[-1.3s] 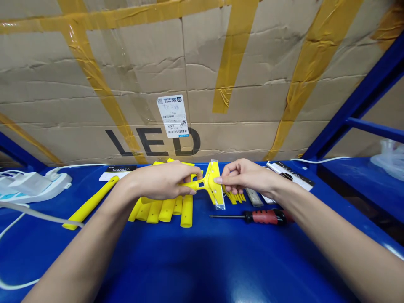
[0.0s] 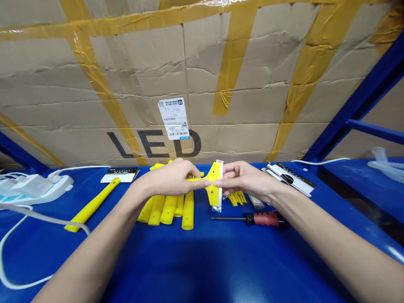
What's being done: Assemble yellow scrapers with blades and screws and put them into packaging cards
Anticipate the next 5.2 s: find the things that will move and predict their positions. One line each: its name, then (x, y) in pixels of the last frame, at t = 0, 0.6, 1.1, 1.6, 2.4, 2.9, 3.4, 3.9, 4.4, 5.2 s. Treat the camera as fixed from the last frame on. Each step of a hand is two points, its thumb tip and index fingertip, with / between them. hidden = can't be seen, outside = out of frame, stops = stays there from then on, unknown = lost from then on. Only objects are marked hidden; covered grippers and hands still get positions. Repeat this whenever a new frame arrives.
yellow scraper with blade: (201, 184) (193, 185) (193, 186) (194, 187) (192, 188) (192, 189) (193, 190) (194, 194) (196, 198) (196, 193)
left hand: (214, 184)/(187, 183) (200, 187)/(179, 190) (203, 187)/(179, 189) (202, 190)/(181, 193) (201, 193)/(178, 196) (200, 193)/(178, 195) (201, 193)/(178, 196) (203, 197)/(180, 201) (205, 200)/(181, 203) (205, 197)/(182, 201)
right hand: (214, 191)/(209, 181) (230, 198)/(228, 199) (230, 197)/(226, 200) (231, 198)/(228, 199) (230, 199)/(228, 202) (229, 200)/(228, 202) (229, 200)/(229, 202) (231, 201)/(230, 202) (232, 202)/(231, 203) (213, 191)/(211, 194)

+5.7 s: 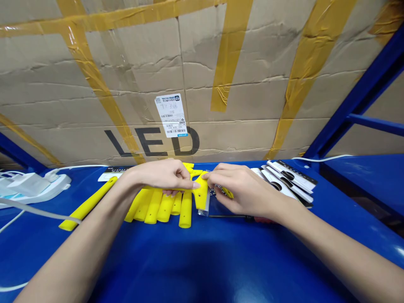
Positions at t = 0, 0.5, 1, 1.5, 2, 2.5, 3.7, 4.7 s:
yellow scraper with blade: (192, 189) (185, 187) (185, 188) (186, 190) (190, 187) (188, 185) (193, 185) (211, 190)
left hand: (201, 190)/(178, 193) (195, 190)/(173, 194) (194, 190)/(173, 193) (196, 191)/(173, 195) (197, 188)/(177, 194) (199, 186)/(181, 194) (201, 187)/(181, 195) (185, 203)/(227, 199)
right hand: (218, 188)/(214, 193) (224, 194)/(224, 197) (219, 194)/(222, 200) (219, 200)/(219, 202) (206, 193)/(209, 201) (211, 197)/(205, 201) (218, 176)/(223, 185) (222, 187)/(227, 191)

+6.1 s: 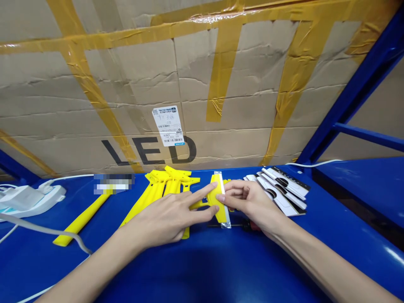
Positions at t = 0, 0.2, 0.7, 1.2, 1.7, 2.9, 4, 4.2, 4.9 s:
yellow scraper with blade: (202, 202) (198, 193) (174, 196) (174, 195) (173, 194) (183, 205) (173, 201) stops
left hand: (179, 216)/(212, 215) (190, 205)/(210, 193) (185, 192)/(189, 178) (185, 189)/(188, 176) (184, 187)/(188, 173) (197, 199)/(197, 186) (186, 192)/(188, 177) stops
right hand: (213, 202)/(218, 197) (227, 178)/(220, 182) (229, 191)/(225, 194) (230, 197)/(225, 200) (225, 203)/(219, 207) (221, 195)/(223, 200) (220, 205)/(216, 208) (221, 206)/(216, 209) (223, 209)/(217, 208)

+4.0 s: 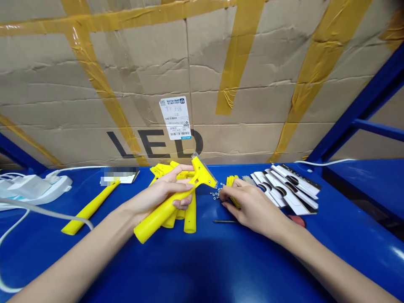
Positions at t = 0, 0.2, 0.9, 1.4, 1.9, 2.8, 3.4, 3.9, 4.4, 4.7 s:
yellow scraper with blade: (181, 194) (180, 194) (180, 195) (179, 195) (181, 198) (194, 213) (190, 209) (188, 211) (191, 215) (189, 216)
red and black screwdriver: (260, 221) (260, 221) (260, 221) (260, 221) (260, 221) (260, 221) (260, 221) (265, 223) (275, 195) (269, 203)
left hand: (195, 186)/(196, 171) (194, 186)/(197, 172) (195, 186)/(196, 172) (195, 187)/(196, 173) (198, 189)/(197, 175) (209, 211)/(213, 191) (205, 199)/(203, 181) (202, 196)/(197, 179) (209, 203)/(197, 183) (208, 204)/(197, 185)
right hand: (228, 200)/(224, 203) (229, 202)/(223, 204) (231, 204)/(225, 204) (226, 204)/(222, 204) (231, 207)/(223, 207) (216, 191)/(220, 187) (242, 197)/(243, 190) (271, 228)/(270, 230) (277, 202)/(268, 194) (271, 208)/(263, 201)

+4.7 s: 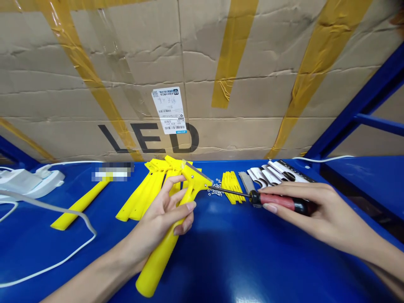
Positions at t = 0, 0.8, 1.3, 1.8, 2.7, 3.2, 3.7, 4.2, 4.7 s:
yellow scraper with blade: (180, 212) (187, 210) (194, 217) (186, 217) (186, 214) (189, 216) (185, 215) stops
red and black screwdriver: (263, 199) (263, 182) (269, 188) (263, 184) (259, 185) (261, 187) (261, 184) (261, 189) (261, 183)
left hand: (199, 200)/(190, 181) (208, 199)/(192, 183) (214, 203)/(194, 190) (209, 204)/(192, 191) (207, 201)/(190, 188) stops
right hand: (265, 204)/(257, 198) (287, 179)/(278, 174) (297, 175)/(287, 175) (291, 182)/(286, 173) (285, 185)/(278, 171) (291, 178)/(284, 178) (286, 183)/(280, 174) (288, 177)/(284, 177) (287, 183)/(285, 174)

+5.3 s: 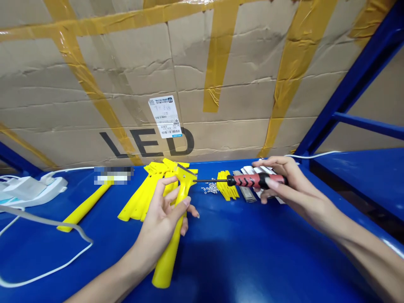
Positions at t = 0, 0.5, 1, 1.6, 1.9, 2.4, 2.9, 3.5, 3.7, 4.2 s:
yellow scraper with blade: (178, 209) (180, 211) (178, 211) (183, 218) (184, 218) (184, 217) (183, 215) (185, 219) stops
red and black screwdriver: (244, 180) (247, 182) (253, 179) (247, 183) (247, 183) (247, 184) (245, 182) (248, 185) (245, 180) (248, 185)
left hand: (199, 195)/(181, 183) (201, 198)/(184, 187) (197, 195)/(184, 182) (198, 201)/(190, 188) (198, 202)/(190, 190) (201, 201)/(189, 188) (202, 200)/(189, 187) (202, 201)/(187, 187) (202, 202)/(186, 187) (202, 204)/(189, 190)
right hand: (265, 178)/(264, 170) (258, 182)/(253, 177) (260, 174)/(261, 175) (258, 185)/(260, 180) (257, 188)/(259, 183) (264, 182)/(258, 174) (270, 174)/(267, 169) (269, 170)/(267, 174) (268, 177)/(265, 172) (272, 171)/(263, 170)

